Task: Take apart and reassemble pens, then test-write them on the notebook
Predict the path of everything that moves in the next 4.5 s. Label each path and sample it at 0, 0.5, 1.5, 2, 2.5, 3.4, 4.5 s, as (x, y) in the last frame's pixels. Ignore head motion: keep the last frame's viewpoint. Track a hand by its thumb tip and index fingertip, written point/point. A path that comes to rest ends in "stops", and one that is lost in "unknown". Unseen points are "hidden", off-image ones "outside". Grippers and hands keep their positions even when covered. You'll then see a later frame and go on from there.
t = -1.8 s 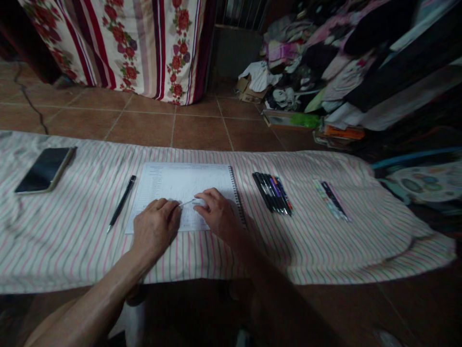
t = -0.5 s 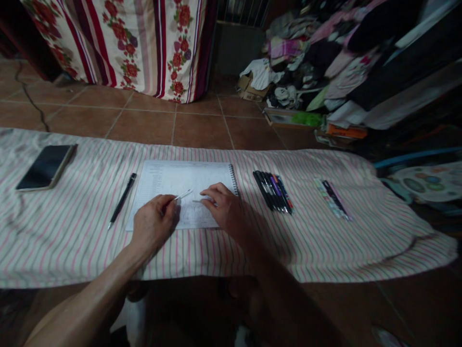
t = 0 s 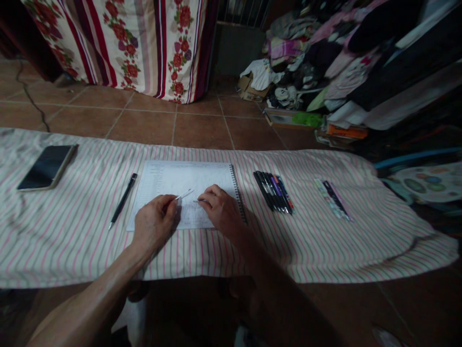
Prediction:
red and black pen body with white refill: (176, 199) (178, 199) (184, 201) (185, 198) (186, 198) (197, 201) (197, 202)
left hand: (175, 201)/(176, 202) (181, 199)/(182, 200) (196, 201)/(193, 206) (199, 197)/(193, 203) (199, 196)/(196, 203) (199, 204)/(198, 212) (198, 207)/(198, 213)
right hand: (199, 201)/(197, 203) (199, 199)/(196, 201) (198, 199)/(195, 196) (196, 197)/(195, 195) (200, 195)/(198, 194) (213, 188)/(210, 185) (211, 188)/(209, 186)

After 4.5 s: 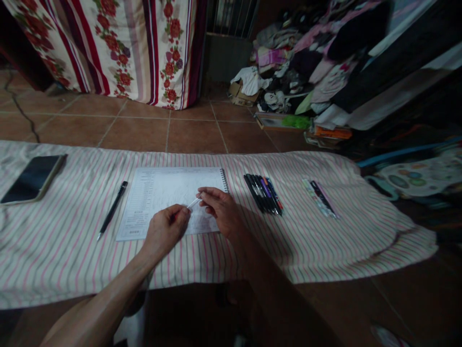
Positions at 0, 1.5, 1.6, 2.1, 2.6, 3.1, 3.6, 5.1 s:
left hand: (188, 212)/(188, 219) (190, 212)/(191, 216) (190, 212)/(192, 212) (189, 212)/(190, 212) (194, 213)/(193, 211) (195, 212)/(194, 211) (195, 212)/(195, 210) (192, 206)/(191, 207)
right hand: (200, 193)/(198, 191) (195, 198)/(192, 194) (195, 198)/(193, 193) (194, 197)/(194, 193) (195, 197)/(195, 194) (196, 195)/(193, 191) (197, 193)/(192, 191) (194, 192)/(189, 193)

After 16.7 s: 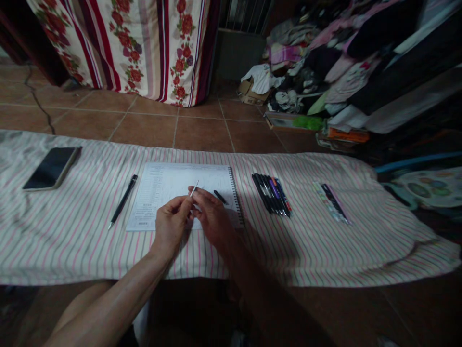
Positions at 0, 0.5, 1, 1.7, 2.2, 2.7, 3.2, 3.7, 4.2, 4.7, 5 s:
red and black pen body with white refill: (189, 198) (190, 198) (189, 197) (189, 198) (189, 198) (188, 197) (179, 200) (182, 199) (184, 200) (184, 201) (185, 203)
short black pen barrel section: (220, 197) (220, 197) (220, 197) (220, 197) (220, 197) (220, 197) (220, 197) (221, 195) (221, 195) (223, 183) (219, 183)
left hand: (195, 198)/(197, 203) (196, 199)/(196, 201) (195, 200)/(196, 203) (193, 199)/(196, 204) (194, 198)/(196, 207) (195, 197)/(195, 208) (186, 193)/(187, 197) (187, 191)/(192, 192) (191, 192)/(193, 195) stops
right hand: (194, 192)/(189, 191) (195, 193)/(191, 193) (194, 194)/(188, 194) (193, 193)/(186, 194) (194, 192)/(188, 189) (191, 192)/(185, 192) (229, 181)/(229, 177) (218, 198)/(220, 192) (220, 199)/(219, 198) (220, 183)/(216, 183) (217, 182)/(217, 185)

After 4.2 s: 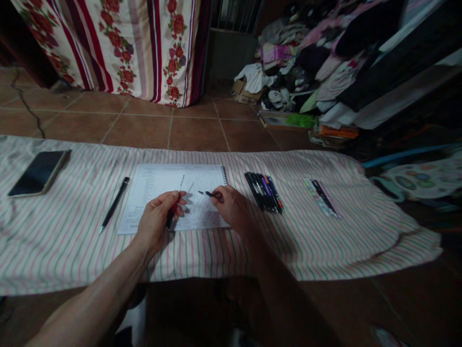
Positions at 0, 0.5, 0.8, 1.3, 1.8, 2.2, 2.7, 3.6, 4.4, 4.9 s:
red and black pen body with white refill: (176, 200) (177, 202) (178, 204) (182, 205) (187, 206) (187, 205) (188, 205) (186, 205) stops
short black pen barrel section: (213, 195) (213, 183) (209, 183) (208, 180) (207, 180) (205, 181) (203, 182) (197, 187) (194, 190) (193, 191)
left hand: (183, 193)/(186, 196) (183, 193)/(185, 194) (185, 195)/(188, 196) (189, 197)/(191, 203) (194, 201)/(193, 209) (193, 201)/(191, 208) (193, 201)/(192, 207) (193, 201)/(192, 207) (194, 207)/(194, 202) (191, 205)/(192, 199)
right hand: (214, 199)/(213, 197) (212, 183)/(209, 183) (209, 182)/(210, 185) (208, 180)/(209, 180) (208, 179)/(208, 178) (205, 181)/(205, 179) (203, 182)/(203, 180) (198, 187)/(197, 184) (196, 190)/(194, 186) (193, 193)/(192, 188)

